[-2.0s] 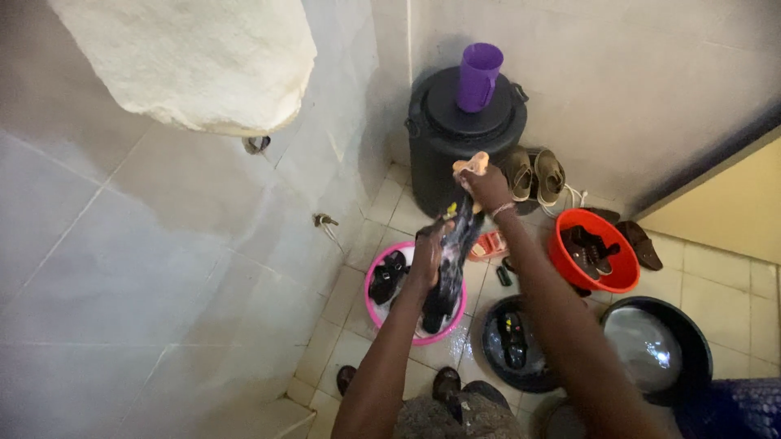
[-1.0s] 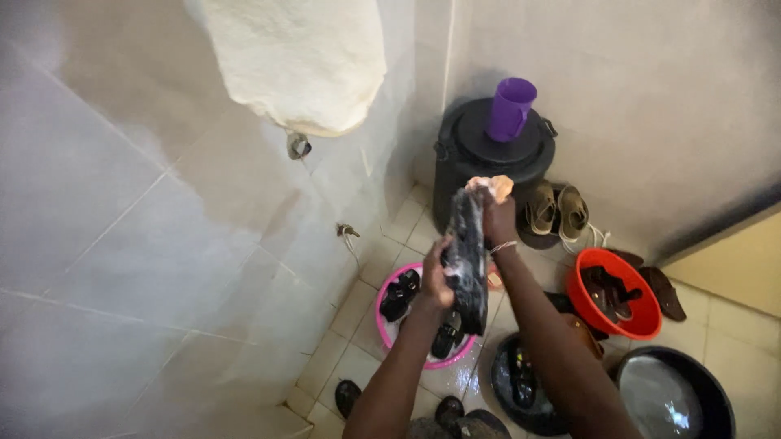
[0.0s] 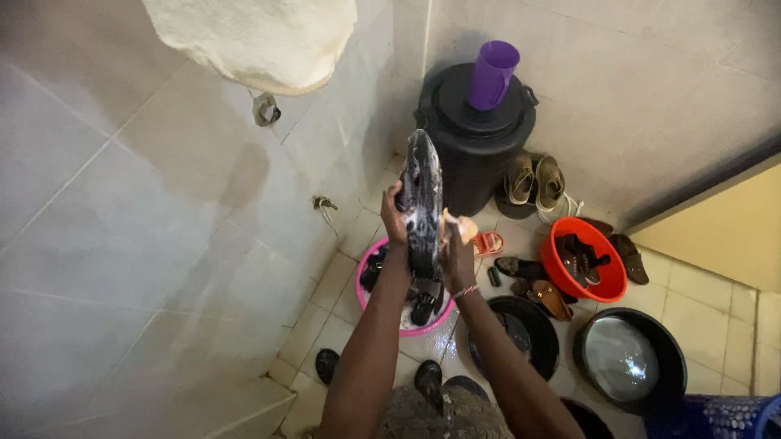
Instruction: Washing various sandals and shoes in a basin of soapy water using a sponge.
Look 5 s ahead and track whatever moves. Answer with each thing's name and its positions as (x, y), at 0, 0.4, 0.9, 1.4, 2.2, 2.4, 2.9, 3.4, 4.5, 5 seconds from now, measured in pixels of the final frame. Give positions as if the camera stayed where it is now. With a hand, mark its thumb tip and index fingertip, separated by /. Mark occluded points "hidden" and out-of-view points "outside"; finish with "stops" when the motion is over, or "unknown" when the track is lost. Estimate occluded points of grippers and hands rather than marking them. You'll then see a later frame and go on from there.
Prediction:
black clog with colorful charms: (422, 205) (386, 200) (402, 211) (379, 227) (393, 237) (404, 238) (395, 249) (397, 255) (368, 232) (363, 219)
orange sponge cloth: (461, 228) (433, 244) (452, 234) (418, 245) hidden hidden hidden hidden (378, 245) (383, 242)
left hand: (395, 190)/(406, 187) (358, 199)/(368, 189) (378, 220)/(383, 220) (362, 226)/(386, 215) (373, 236)/(393, 229) (386, 238)/(403, 232) (364, 228)/(374, 220) (362, 238)/(374, 229) (343, 234)/(370, 224) (349, 221)/(368, 212)
right hand: (443, 237)/(446, 222) (404, 256)/(420, 237) (431, 251)/(426, 241) (401, 258)/(412, 233) (400, 261)/(396, 243) (395, 239)/(389, 228) (410, 267)/(405, 256) (400, 260)/(400, 257) (388, 273)/(381, 256) (377, 259)/(373, 242)

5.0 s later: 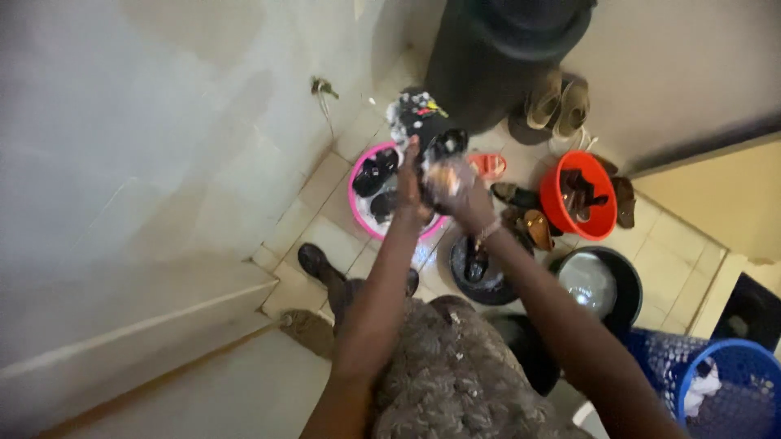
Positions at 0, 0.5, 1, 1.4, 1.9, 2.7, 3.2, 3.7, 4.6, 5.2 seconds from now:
black clog with colorful charms: (425, 144) (416, 157) (427, 168) (438, 180) (452, 149) (434, 168) (447, 178) (432, 174) (477, 147) (474, 175)
orange sponge cloth: (443, 178) (432, 183) (468, 185) (475, 190) (458, 203) (460, 189) (442, 179) (485, 170) (497, 178) (544, 123)
left hand: (411, 142)/(432, 137) (413, 161)/(426, 152) (417, 169)/(425, 162) (416, 179)/(418, 183) (422, 149)/(444, 141) (437, 147)/(468, 153) (471, 210)/(482, 194) (445, 175)/(453, 176) (468, 165)/(486, 165) (471, 187)/(483, 176)
right hand: (430, 195)/(432, 176) (426, 191)/(431, 166) (457, 191)/(460, 177) (462, 209)/(456, 189) (449, 207)/(462, 185) (451, 174)/(459, 152) (451, 180)/(463, 152) (472, 172)/(493, 150) (481, 183)/(491, 170) (530, 123)/(546, 109)

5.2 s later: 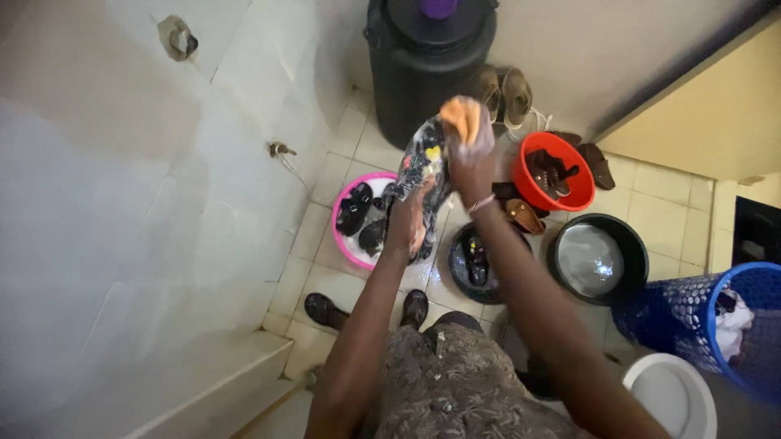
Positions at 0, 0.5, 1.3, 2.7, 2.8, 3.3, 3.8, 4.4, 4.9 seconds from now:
black clog with colorful charms: (421, 180) (446, 194) (451, 187) (384, 158) (382, 159) (392, 170) (404, 186) (401, 183) (396, 177)
orange sponge cloth: (460, 118) (451, 129) (502, 141) (446, 187) (425, 187) (410, 183) hidden hidden (415, 230)
left hand: (421, 192)/(430, 179) (416, 193)/(435, 189) (425, 186)/(435, 176) (364, 152)/(390, 143) (361, 153)/(387, 143) (366, 171)/(400, 160) (377, 181)/(406, 178) (373, 181)/(401, 174) (364, 170)/(394, 159)
right hand: (448, 122)/(458, 106) (429, 184)/(421, 163) (481, 151)/(484, 130) (426, 195)/(432, 182) (418, 205)/(426, 177) (405, 207)/(394, 192) (416, 229)/(410, 215) (392, 213)/(404, 187) (406, 247)/(414, 228)

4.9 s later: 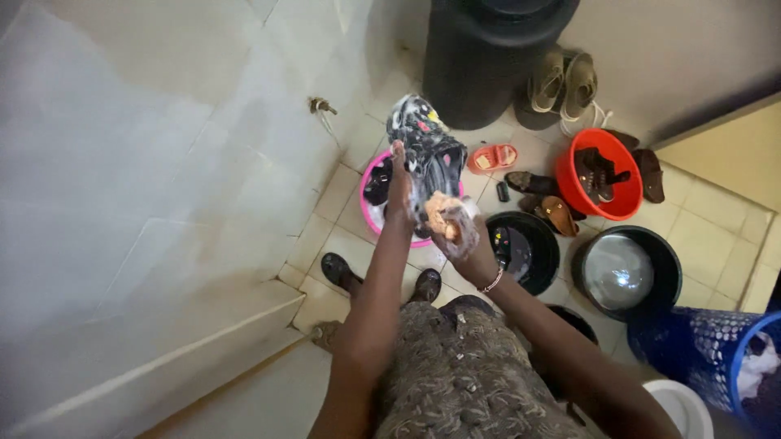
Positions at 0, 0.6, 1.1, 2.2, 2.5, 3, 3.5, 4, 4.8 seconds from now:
black clog with colorful charms: (427, 156) (412, 162) (419, 184) (426, 194) (435, 206) (445, 201) (402, 183) (385, 192) (370, 187)
orange sponge cloth: (443, 215) hidden hidden (434, 121) (423, 149) (451, 122) (441, 225) (404, 278) (403, 249)
left hand: (394, 146)/(426, 136) (389, 162)/(382, 157) (403, 181)/(404, 173) (426, 180)/(406, 178) (434, 195)/(434, 197) (442, 206)/(417, 193) (375, 187)/(371, 174) (368, 216)/(370, 214) (372, 223)/(361, 215)
right hand: (432, 232)/(442, 212) (429, 192)/(426, 174) (426, 202)/(426, 200) (432, 132)/(433, 115) (418, 160)/(424, 139) (454, 137)/(446, 117) (448, 222)/(444, 201) (421, 284)/(414, 262) (406, 245)/(404, 240)

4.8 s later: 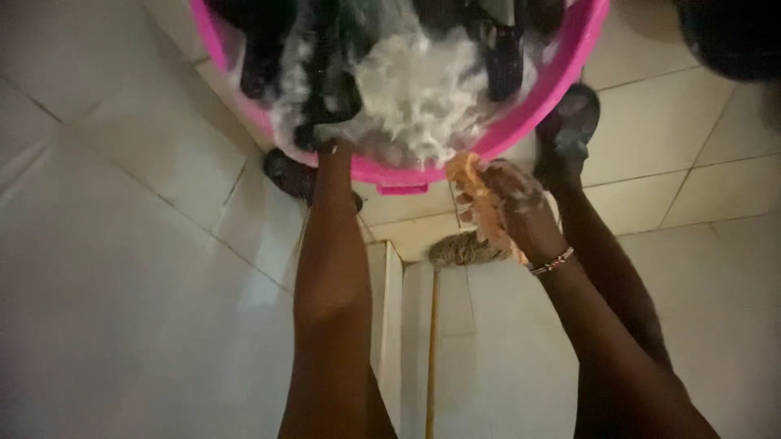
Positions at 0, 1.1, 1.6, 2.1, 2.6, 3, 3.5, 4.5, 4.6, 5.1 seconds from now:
black clog with colorful charms: (322, 67) (297, 11) (237, 51) hidden hidden hidden outside stops
orange sponge cloth: (481, 205) (453, 196) (461, 186) (462, 186) (467, 197) (514, 180) outside hidden hidden hidden
black sandal with silver buckles: hidden hidden (497, 37) (497, 37) (450, 21) (423, 107) outside hidden hidden hidden
left hand: (393, 95)/(367, 90) (376, 88)/(313, 52) (330, 93)/(311, 59) outside (431, 87)/(390, 25) (408, 95)/(436, 92) (335, 403)/(429, 351) unknown
right hand: (484, 190)/(473, 170) (443, 212)/(449, 169) (452, 205)/(453, 172) (454, 186)/(454, 163) (460, 203)/(462, 169) (537, 150)/(509, 141) outside unknown

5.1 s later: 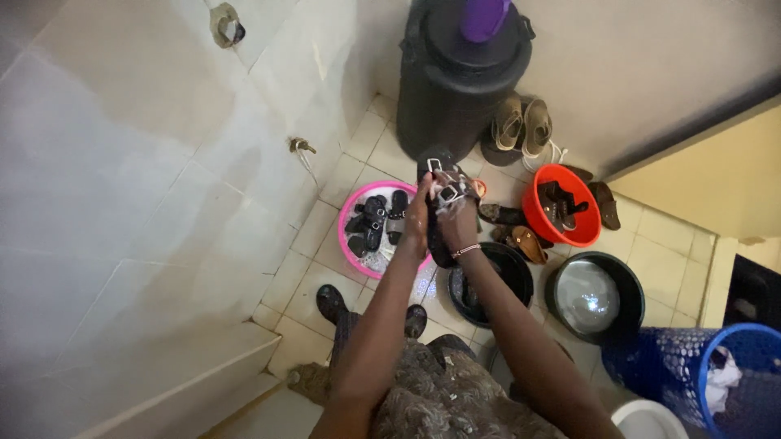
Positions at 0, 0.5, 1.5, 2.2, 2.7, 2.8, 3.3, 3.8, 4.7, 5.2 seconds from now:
orange sponge cloth: hidden hidden (427, 149) (439, 162) (477, 160) (464, 172) (482, 178) (420, 209) (442, 204) (432, 211)
black sandal with silver buckles: (443, 205) (423, 191) (440, 205) (446, 206) (445, 213) (437, 208) (409, 191) (416, 190) (423, 171) (421, 170)
left hand: (425, 178)/(443, 177) (410, 178)/(435, 179) (444, 194)/(438, 186) (458, 220)/(449, 193) (437, 212)/(440, 192) (425, 201)/(430, 191) (387, 179)/(408, 168) (392, 182)/(414, 180) (418, 220)/(418, 201) (433, 226)/(422, 197)
right hand: (438, 205)/(432, 187) (417, 213)/(424, 199) (416, 163)/(429, 152) (435, 169)/(454, 175) (475, 155)/(470, 137) (489, 161)/(489, 143) (491, 169)/(484, 168) (425, 196)/(416, 189) (448, 205)/(446, 189) (451, 195)/(428, 190)

